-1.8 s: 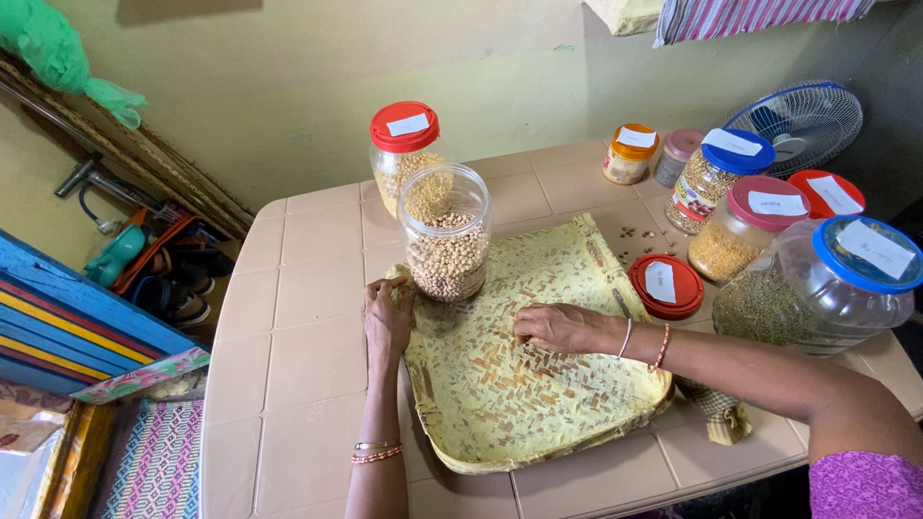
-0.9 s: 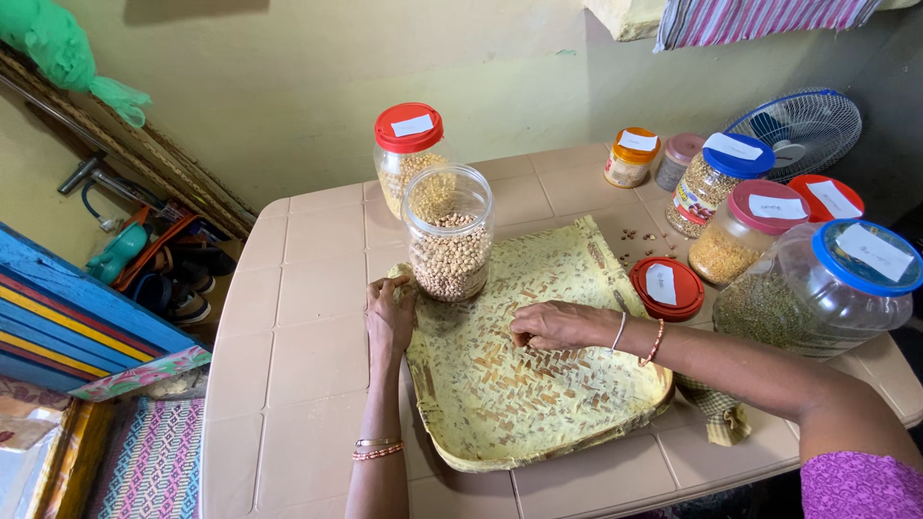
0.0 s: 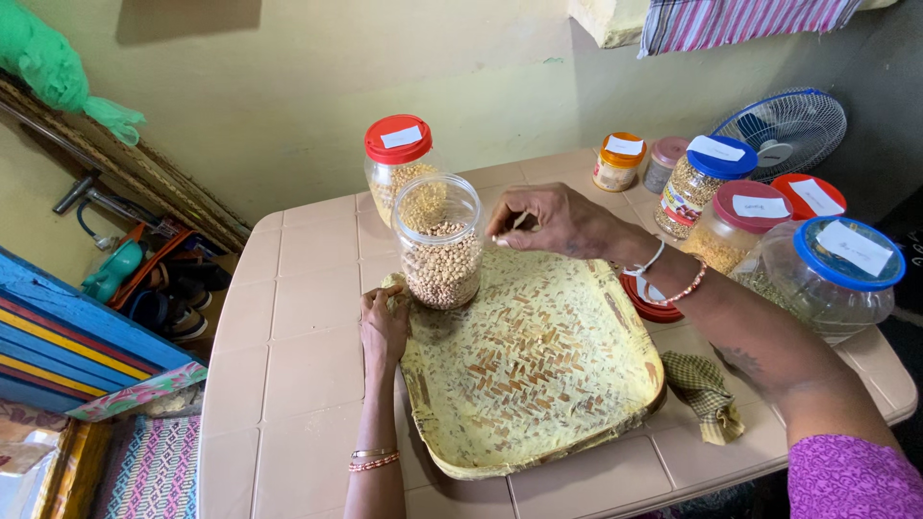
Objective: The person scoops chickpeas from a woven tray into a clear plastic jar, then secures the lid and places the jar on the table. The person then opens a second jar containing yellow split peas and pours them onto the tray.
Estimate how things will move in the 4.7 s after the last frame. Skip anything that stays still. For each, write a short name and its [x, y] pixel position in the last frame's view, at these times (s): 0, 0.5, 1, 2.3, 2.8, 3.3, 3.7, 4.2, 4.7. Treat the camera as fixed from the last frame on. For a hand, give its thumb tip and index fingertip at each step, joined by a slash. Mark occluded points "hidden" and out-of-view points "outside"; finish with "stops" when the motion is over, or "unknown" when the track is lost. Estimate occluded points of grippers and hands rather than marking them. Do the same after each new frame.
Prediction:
right hand: [504, 247]/[499, 234] [456, 211]/[451, 202] [495, 286]/[487, 282] [560, 363]/[550, 363] [556, 369]/[547, 369] [530, 329]/[526, 329] [438, 206]/[431, 198] [484, 240]/[468, 238] [627, 300]/[605, 290]

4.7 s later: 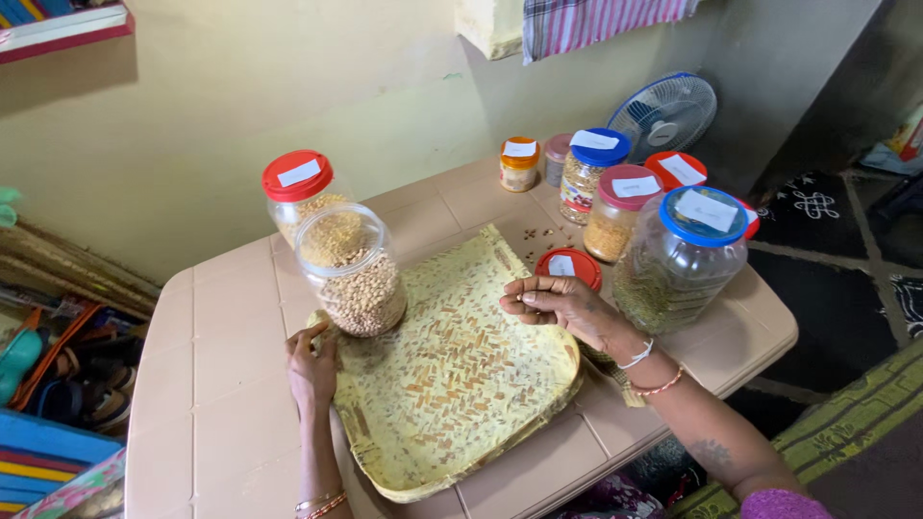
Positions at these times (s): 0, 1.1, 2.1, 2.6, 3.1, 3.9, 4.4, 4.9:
red jar lid with white label: [568, 270] [568, 270] [560, 272] [561, 269] [504, 253] [388, 350] [389, 349] [381, 319]
left hand: [333, 337]/[322, 325] [319, 342]/[313, 337] [326, 348]/[322, 334] [333, 342]/[326, 332] [335, 343]/[328, 332] [344, 326]/[366, 331] [364, 339]/[372, 322] [344, 331]/[356, 321]
right hand: [530, 298]/[511, 292] [327, 224]/[318, 218] [541, 291]/[558, 238] [541, 290]/[557, 242] [492, 292]/[500, 219] [411, 394]/[359, 330] [412, 398]/[361, 333] [403, 374]/[346, 293]

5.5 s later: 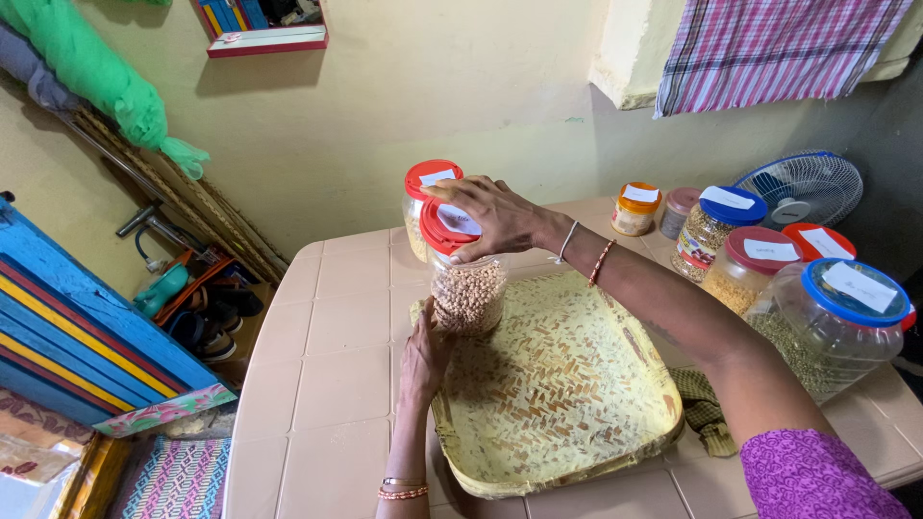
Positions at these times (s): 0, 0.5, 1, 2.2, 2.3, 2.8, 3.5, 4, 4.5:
clear plastic jar of chickpeas: [466, 283] [464, 288] [467, 289] [482, 298] [489, 296] [485, 290] [495, 298] [495, 288] [489, 288]
red jar lid with white label: [454, 225] [459, 243] [465, 248] [482, 286] [491, 289] [482, 268] [517, 292] [505, 277] [490, 270]
left hand: [455, 334]/[426, 296] [463, 339]/[422, 293] [445, 350]/[425, 299] [483, 356]/[421, 277] [486, 354]/[436, 278] [486, 337]/[432, 283] [492, 360]/[438, 284] [488, 350]/[435, 284] [486, 344]/[428, 287]
right hand: [456, 266]/[427, 191] [464, 282]/[432, 226] [471, 287]/[437, 234] [499, 331]/[451, 287] [504, 336]/[459, 292] [470, 316]/[456, 251] [510, 340]/[498, 270] [489, 320]/[492, 249] [467, 311]/[483, 239]

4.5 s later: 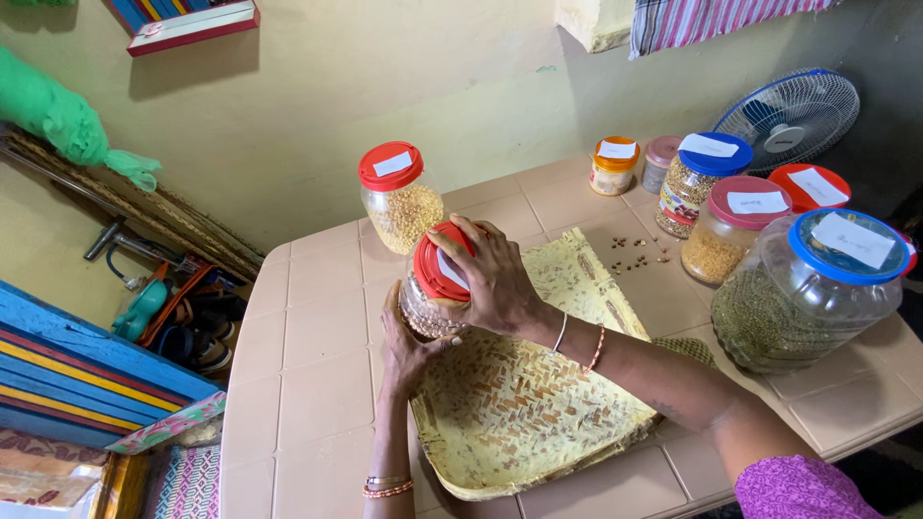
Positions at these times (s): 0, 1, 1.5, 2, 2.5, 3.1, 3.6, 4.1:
clear plastic jar of chickpeas: [436, 297] [444, 289] [444, 288] [447, 289] [449, 288] [440, 277] [452, 290] [465, 292]
red jar lid with white label: [448, 264] [466, 258] [465, 256] [470, 257] [473, 255] [451, 229] [473, 250] [492, 252]
left hand: [461, 336]/[394, 282] [464, 337]/[399, 278] [464, 338]/[399, 278] [465, 339]/[400, 278] [465, 341]/[401, 279] [453, 327]/[395, 284] [464, 347]/[403, 285] [476, 350]/[411, 281]
right hand: [429, 311]/[436, 231] [444, 295]/[460, 222] [443, 293]/[459, 218] [448, 292]/[465, 219] [451, 289]/[468, 220] [426, 258]/[448, 201] [459, 285]/[463, 215] [477, 279]/[488, 219]

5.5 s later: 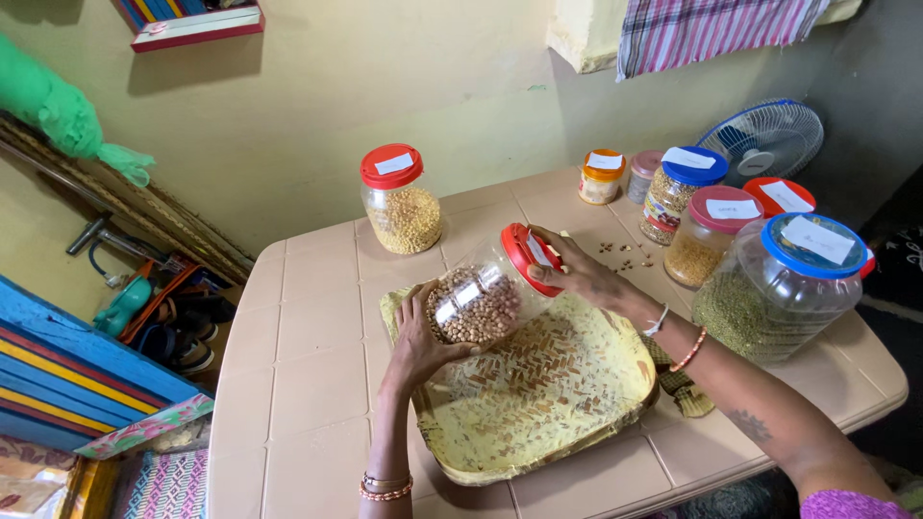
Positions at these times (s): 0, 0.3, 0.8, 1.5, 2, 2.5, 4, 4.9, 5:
clear plastic jar of chickpeas: [487, 293] [485, 293] [505, 301] [492, 292] [454, 313] [457, 311] [453, 307] [473, 289] [473, 292]
red jar lid with white label: [534, 259] [530, 259] [562, 279] [540, 260] [475, 263] [482, 263] [473, 257] [496, 229] [499, 232]
left hand: [482, 357]/[433, 282] [478, 358]/[432, 282] [488, 363]/[451, 285] [480, 356]/[434, 282] [405, 307]/[411, 300] [402, 302]/[412, 298] [401, 301]/[409, 299] [445, 310]/[416, 292] [449, 313]/[419, 291]
right hand: [533, 272]/[530, 225] [528, 308]/[510, 220] [548, 274]/[551, 235] [530, 265]/[537, 220] [466, 292]/[476, 230] [474, 293]/[479, 231] [465, 296]/[468, 221] [485, 238]/[498, 212] [489, 244]/[499, 214]

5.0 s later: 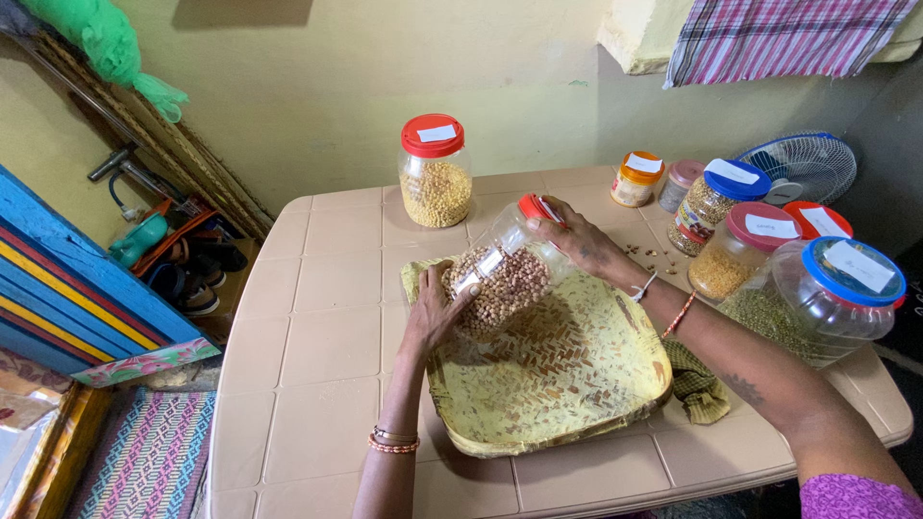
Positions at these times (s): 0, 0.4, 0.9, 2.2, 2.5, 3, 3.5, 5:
clear plastic jar of chickpeas: [503, 271] [499, 294] [517, 292] [518, 294] [512, 302] [502, 297] [521, 290] [521, 294]
red jar lid with white label: [541, 215] [542, 242] [563, 237] [567, 242] [572, 254] [550, 252] [572, 243] [571, 242]
left hand: [476, 288]/[447, 262] [453, 280]/[451, 274] [481, 284]/[459, 276] [469, 275]/[452, 271] [461, 275]/[457, 277] [451, 274]/[434, 269] [472, 272]/[455, 270] [470, 275]/[453, 274]
right hand: [532, 224]/[541, 198] [535, 271]/[536, 210] [559, 240]/[558, 220] [560, 259]/[567, 216] [564, 282]/[565, 221] [544, 288]/[542, 216] [566, 262]/[573, 218] [562, 262]/[570, 217]

